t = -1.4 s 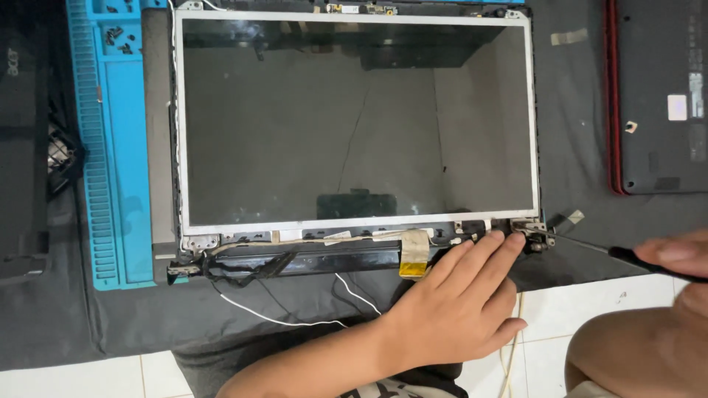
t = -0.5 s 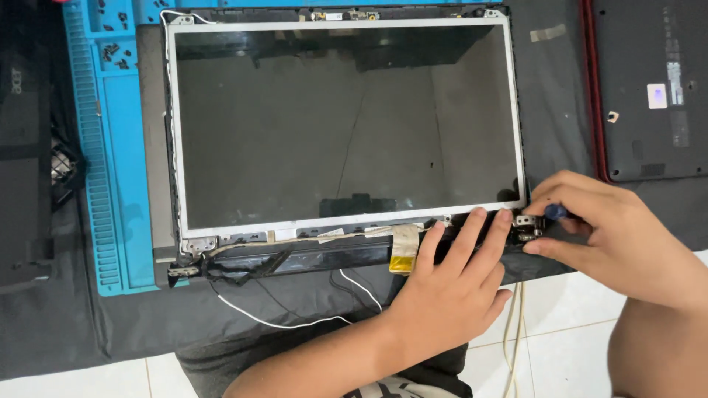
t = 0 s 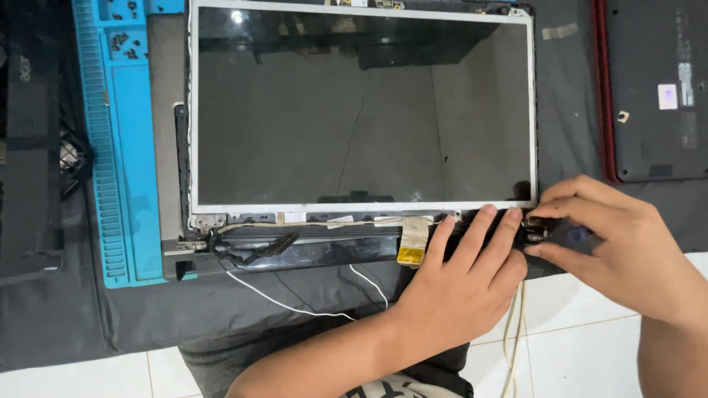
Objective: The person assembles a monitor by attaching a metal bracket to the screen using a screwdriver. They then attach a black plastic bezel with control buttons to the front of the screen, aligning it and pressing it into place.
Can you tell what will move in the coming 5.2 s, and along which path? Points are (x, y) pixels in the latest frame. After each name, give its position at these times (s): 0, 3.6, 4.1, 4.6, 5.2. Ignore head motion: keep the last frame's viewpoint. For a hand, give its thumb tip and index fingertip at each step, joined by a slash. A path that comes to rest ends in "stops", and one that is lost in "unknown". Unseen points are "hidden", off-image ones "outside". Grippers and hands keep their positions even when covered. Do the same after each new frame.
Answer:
blue-capped screwdriver: (577, 234) hidden hidden hidden (650, 77)
black Acer screen bezel: hidden hidden (304, 162) (458, 217) (412, 129)

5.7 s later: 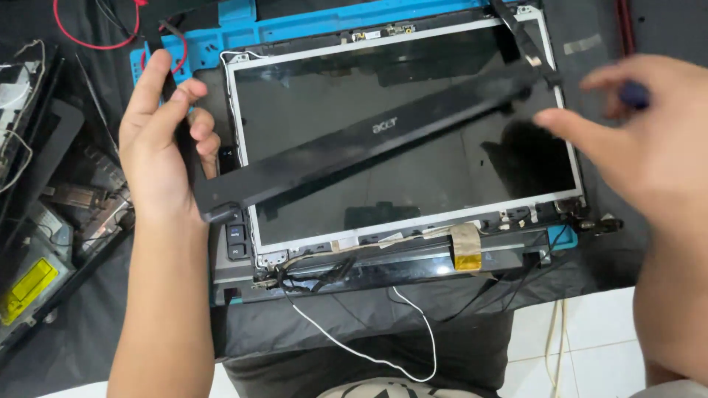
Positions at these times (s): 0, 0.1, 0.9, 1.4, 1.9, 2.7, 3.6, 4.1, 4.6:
blue-capped screwdriver: (633, 95) (604, 148) (527, 166) (602, 114) (575, 57) (623, 26) (83, 96) (345, 73) (658, 45)
black Acer screen bezel: (385, 126) (378, 113) (368, 110) (378, 108) (368, 146) (366, 208) (289, 197) (379, 183) (400, 196)
left hand: (177, 92)/(158, 49) (174, 92)/(152, 49) (130, 89)/(149, 52) (161, 88)/(123, 53) (192, 107)/(142, 62) (204, 119)/(176, 77) (185, 97)/(185, 108) (230, 109)/(193, 74) (237, 104)/(212, 77)
right hand: (549, 121)/(583, 93) (529, 151)/(546, 124) (489, 179)/(479, 155) (551, 117)/(560, 113) (561, 74)/(586, 76) (565, 45)/(588, 49) (112, 101)/(114, 83) unknown

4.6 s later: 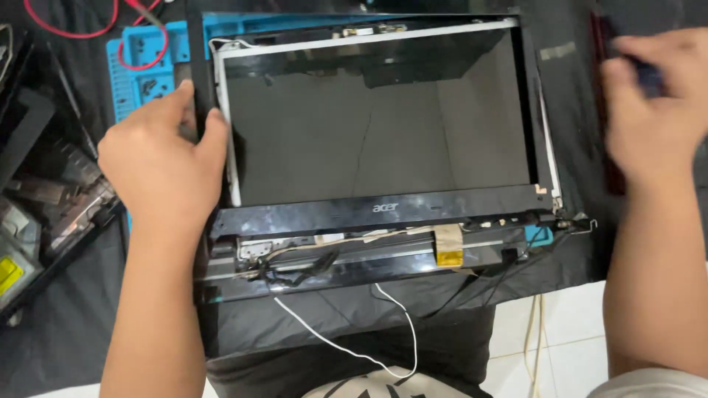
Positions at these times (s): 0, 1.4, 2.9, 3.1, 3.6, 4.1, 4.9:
blue-capped screwdriver: (639, 69) hidden (577, 115) stops
black Acer screen bezel: (385, 208) (392, 227) (406, 218) (407, 218) (406, 223) (417, 222) (417, 222)
thin black wire: hidden (524, 260) (524, 260) (524, 260) (570, 278) (559, 271) (560, 262)
left hand: (217, 111)/(189, 82) (229, 135)/(206, 114) (258, 275)/(260, 252) (259, 275)/(259, 252) (273, 283)/(256, 258) (405, 395)/(399, 357) (502, 239)/(521, 187)
right hand: (642, 79)/(647, 61) (532, 124)/(551, 98) (561, 223)/(571, 221) (540, 244)/(521, 241) (583, 238)/(571, 235) (564, 235)/(563, 243) (567, 232)/(568, 235)

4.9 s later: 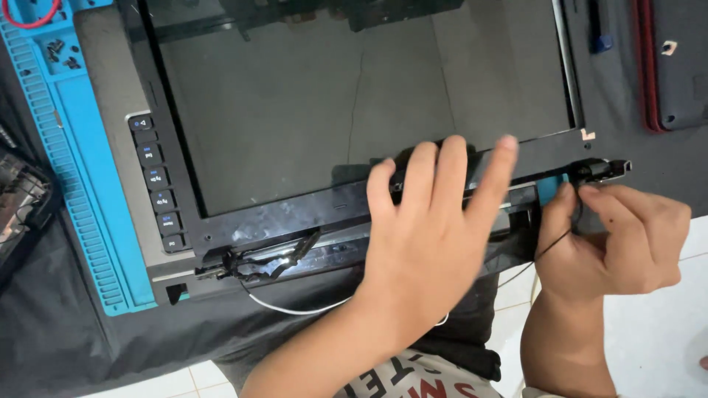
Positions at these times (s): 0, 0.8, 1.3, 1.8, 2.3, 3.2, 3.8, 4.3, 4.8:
laptop screen assembly: (370, 84) (368, 87) (365, 85) (365, 84) (362, 84) (361, 84) (366, 83) (368, 87) (353, 101)
black Acer screen bezel: (360, 197) (361, 198) (361, 196) (365, 192) (360, 190) (364, 191) (356, 190) (357, 193) (343, 204)
thin black wire: (559, 239) (559, 231) (560, 226) (561, 224) (571, 224) (551, 223) (552, 226) hidden hidden
left hand: (492, 207)/(515, 141) (465, 191)/(476, 154) (494, 190)/(476, 131) (495, 183)/(479, 127) (496, 178)/(478, 118) (478, 177)/(484, 120) (489, 175)/(485, 125) (482, 188)/(480, 138) (488, 226)/(467, 158)
right hand: (581, 189)/(581, 194) (572, 185)/(576, 195) (558, 191)/(575, 194) (560, 185)/(566, 187) (569, 182)/(583, 177) (562, 176)/(570, 189) (573, 182)/(566, 185) (571, 184)/(569, 180) (566, 176)/(565, 186)

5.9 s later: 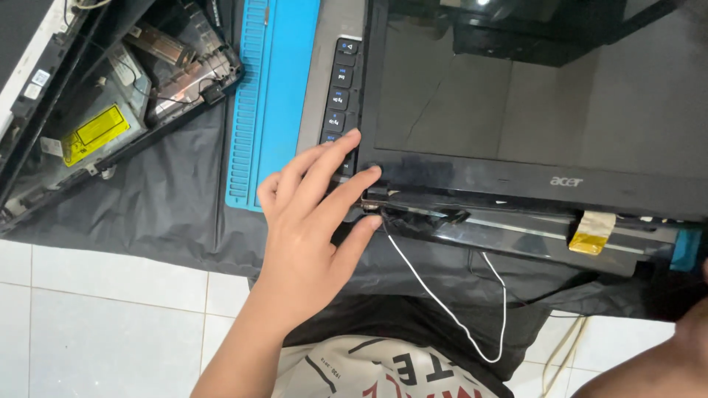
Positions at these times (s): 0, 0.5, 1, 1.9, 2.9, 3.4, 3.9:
black Acer screen bezel: (565, 182) (571, 187) (571, 187) (563, 195) (560, 194) (576, 187) (580, 188)
left hand: (375, 226)/(371, 175) (362, 227)/(366, 174) (371, 229)/(365, 192) (380, 239)/(379, 200) (379, 239)/(367, 194) (378, 247)/(359, 176) (366, 213)/(360, 176)

